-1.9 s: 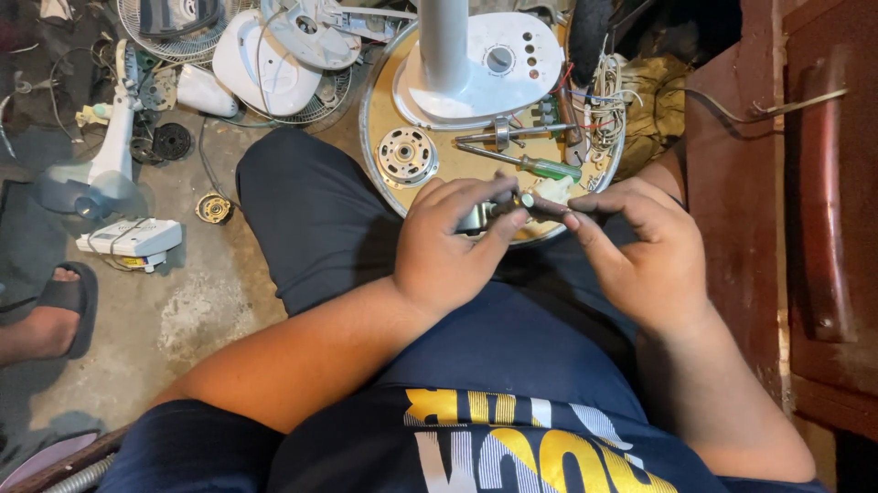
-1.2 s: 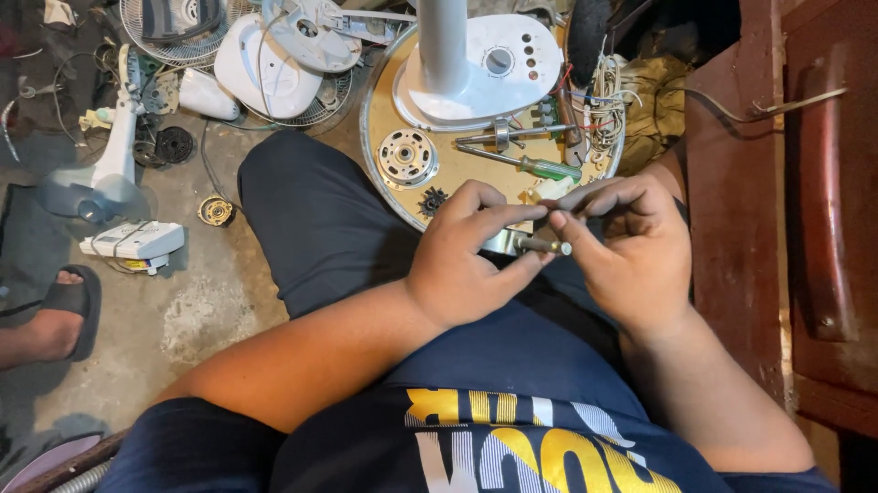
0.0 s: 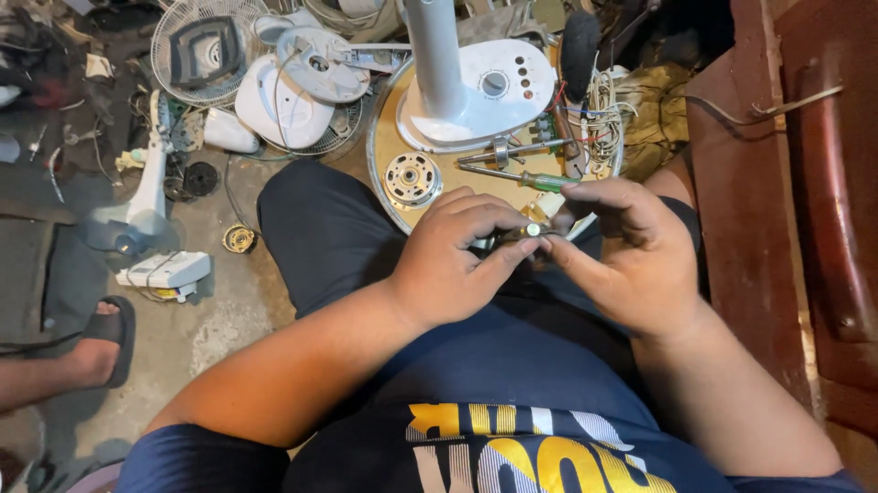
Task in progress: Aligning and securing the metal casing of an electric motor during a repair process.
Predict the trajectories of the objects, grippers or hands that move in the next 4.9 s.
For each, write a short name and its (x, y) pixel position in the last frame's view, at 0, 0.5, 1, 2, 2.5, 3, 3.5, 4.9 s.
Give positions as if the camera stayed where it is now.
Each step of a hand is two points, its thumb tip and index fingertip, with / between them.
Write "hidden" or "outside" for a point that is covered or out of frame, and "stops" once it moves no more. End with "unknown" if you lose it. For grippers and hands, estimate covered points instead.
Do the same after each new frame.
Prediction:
round metal motor casing with pivot rod: (491, 240) (501, 235) (511, 258) (521, 271) (517, 272) (511, 262) (529, 263) (522, 263)
folded piece of brown sandpaper: (551, 233) (555, 215) (537, 242) (555, 251) (539, 257) (521, 242) (533, 229) (539, 239)
left hand: (529, 251)/(524, 232) (537, 247)/(537, 197) (513, 259)/(535, 213) (525, 266)/(548, 230) (518, 269)/(540, 219) (527, 277)/(526, 215) (524, 252)/(529, 212) (520, 249)/(530, 235)
right hand: (549, 246)/(570, 192) (560, 234)/(577, 216) (544, 260)/(543, 242) (541, 261)/(541, 251) (560, 278)/(539, 251) (551, 267)/(530, 241) (567, 249)/(553, 215) (569, 270)/(576, 256)

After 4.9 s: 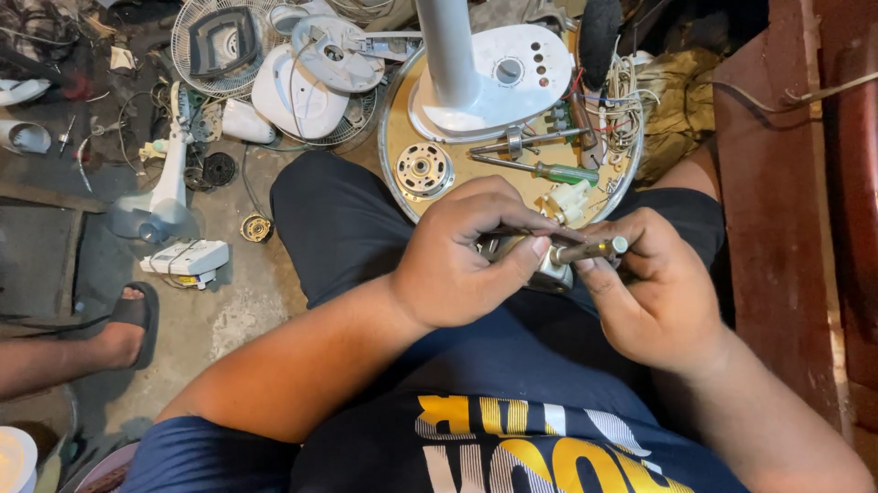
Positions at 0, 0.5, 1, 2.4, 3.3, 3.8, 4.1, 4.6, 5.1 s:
round metal motor casing with pivot rod: (538, 263) (533, 268) (518, 252) (522, 256) (523, 251) (529, 254) (512, 249) (495, 239) (490, 239)
folded piece of brown sandpaper: (557, 237) (557, 240) (544, 243) (555, 227) (568, 261) (572, 256) (552, 254) (539, 249) (543, 253)
left hand: (536, 248)/(546, 234) (533, 247)/(514, 238) (536, 257)/(536, 233) (529, 293)/(531, 194) (528, 289)/(526, 192) (528, 293)/(524, 199) (499, 286)/(506, 195) (485, 281)/(492, 191) (483, 281)/(489, 188)
right hand: (589, 269)/(597, 254) (586, 280)/(581, 253) (567, 268)/(552, 267) (570, 244)/(569, 229) (567, 233)/(565, 218) (567, 234)/(555, 220) (546, 230)/(546, 221) (542, 234)/(524, 212) (536, 227)/(529, 226)

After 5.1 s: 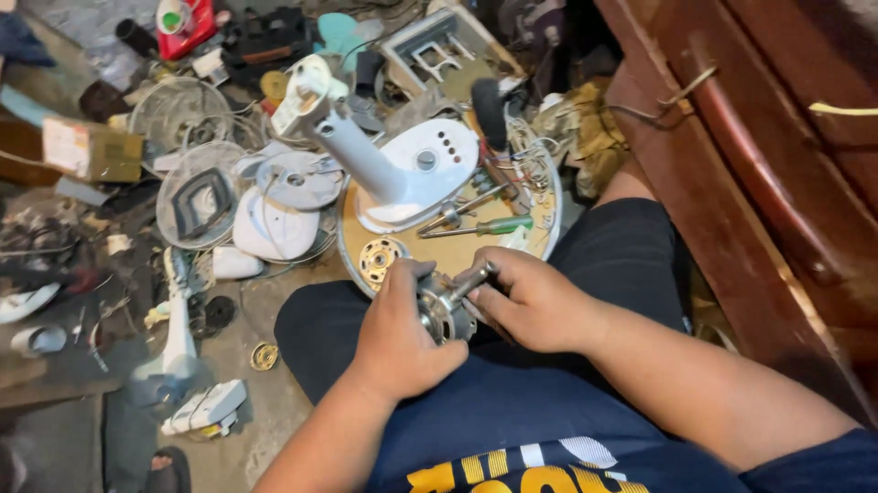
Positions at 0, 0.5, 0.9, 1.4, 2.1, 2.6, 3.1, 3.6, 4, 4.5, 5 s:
round metal motor casing with pivot rod: (444, 310) (457, 312) (458, 311) (451, 308) (455, 315) (442, 320) (451, 322) (454, 328) (450, 320) (449, 318) (444, 308)
folded piece of brown sandpaper: (487, 310) (481, 307) (476, 304) (463, 294) (457, 284) (481, 305) (487, 306) (464, 297) (467, 303) (473, 302) (485, 294)
left hand: (449, 348)/(430, 268) (462, 345)/(439, 275) (466, 344)/(439, 276) (464, 340)/(429, 276) (477, 346)/(453, 276) (478, 350)/(440, 284) (483, 354)/(447, 285) (481, 348)/(448, 292) (465, 343)/(441, 279) (463, 339)/(436, 280) (463, 326)/(422, 273)
right hand: (474, 289)/(469, 290) (474, 291)/(454, 280) (473, 293)/(460, 285) (459, 295)/(457, 295) (468, 287)/(454, 269) unknown

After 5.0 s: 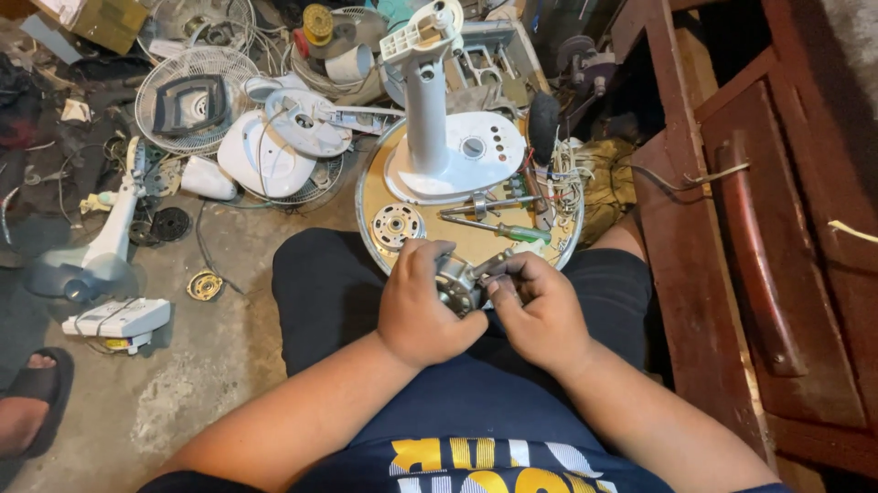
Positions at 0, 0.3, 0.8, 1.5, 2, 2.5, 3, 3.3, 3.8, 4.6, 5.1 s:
round metal motor casing with pivot rod: (458, 285) (461, 276) (460, 279) (459, 283) (462, 289) (465, 290) (464, 285) (460, 284) (472, 318) (472, 326) (470, 330)
folded piece of brown sandpaper: (497, 285) (511, 278) (483, 286) (488, 274) (504, 270) (507, 272) (498, 270) (560, 245) (549, 264) (534, 278) (526, 290)
left hand: (467, 309)/(452, 243) (476, 302)/(449, 237) (473, 288)/(458, 275) (468, 294)/(449, 287) (464, 299)/(449, 292) (465, 300)/(453, 293) (458, 292)/(449, 289) (460, 292)/(444, 283) (503, 317)/(463, 303) (500, 332)/(460, 313) (496, 335)/(456, 311)
right hand: (495, 287)/(489, 280) (489, 272)/(491, 261) (492, 276)/(479, 276) (494, 271)/(484, 268) (495, 263)/(489, 259) (496, 263)/(486, 262) (487, 261)/(478, 267) (552, 238)/(558, 232) (540, 261)/(543, 254) (521, 276)/(520, 265) (515, 308)/(508, 286)

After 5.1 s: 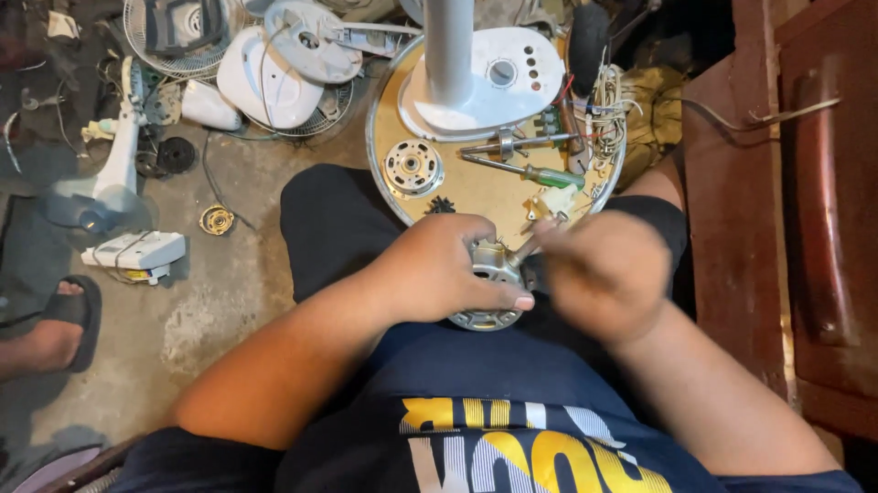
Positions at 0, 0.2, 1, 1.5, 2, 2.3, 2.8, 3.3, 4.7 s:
round metal motor casing with pivot rod: (490, 286) (490, 289) (494, 306) (510, 265) (489, 261) (489, 266) (497, 269) (493, 263) (484, 246)
folded piece of brown sandpaper: (556, 242) (572, 230) (557, 235) (567, 215) (555, 226) (563, 210) (567, 214) (568, 212) (525, 225)
left hand: (518, 293)/(475, 264) (519, 298)/(476, 271) (532, 285)/(507, 279) (537, 315)/(534, 211) (500, 294)/(518, 212) (486, 299)/(520, 223) (483, 305)/(511, 218) (478, 301)/(505, 200) (478, 286)/(498, 173)
right hand: (542, 263)/(535, 238) (559, 223)/(556, 209) (539, 242)/(529, 199) (552, 220)/(534, 206) (535, 220)/(531, 204) (558, 203)/(541, 192) (559, 209)/(542, 199) (558, 202)/(545, 194) (519, 221)/(501, 207)

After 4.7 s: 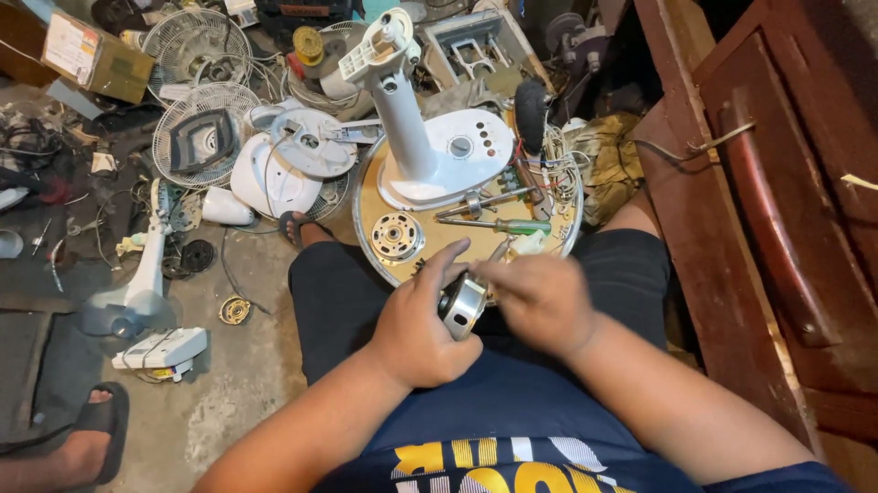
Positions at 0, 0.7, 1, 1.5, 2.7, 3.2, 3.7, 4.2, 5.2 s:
folded piece of brown sandpaper: (497, 281) (514, 267) (517, 266) (508, 275) (519, 261) (516, 257) (515, 259) (498, 279) (499, 280)
left hand: (463, 341)/(465, 240) (466, 337)/(461, 248) (469, 333)/(461, 251) (467, 323)/(459, 253) (466, 316)/(456, 288) (466, 313)/(457, 295) (464, 309)/(456, 297) (460, 302)/(451, 297) (449, 296)/(464, 281)
right hand: (492, 277)/(472, 267) (503, 267)/(494, 254) (505, 266)/(498, 258) (504, 277)/(494, 263) (504, 262)/(494, 253) (509, 256)/(496, 247) (506, 259)/(495, 247) (493, 276)/(479, 265) (487, 274)/(484, 258)

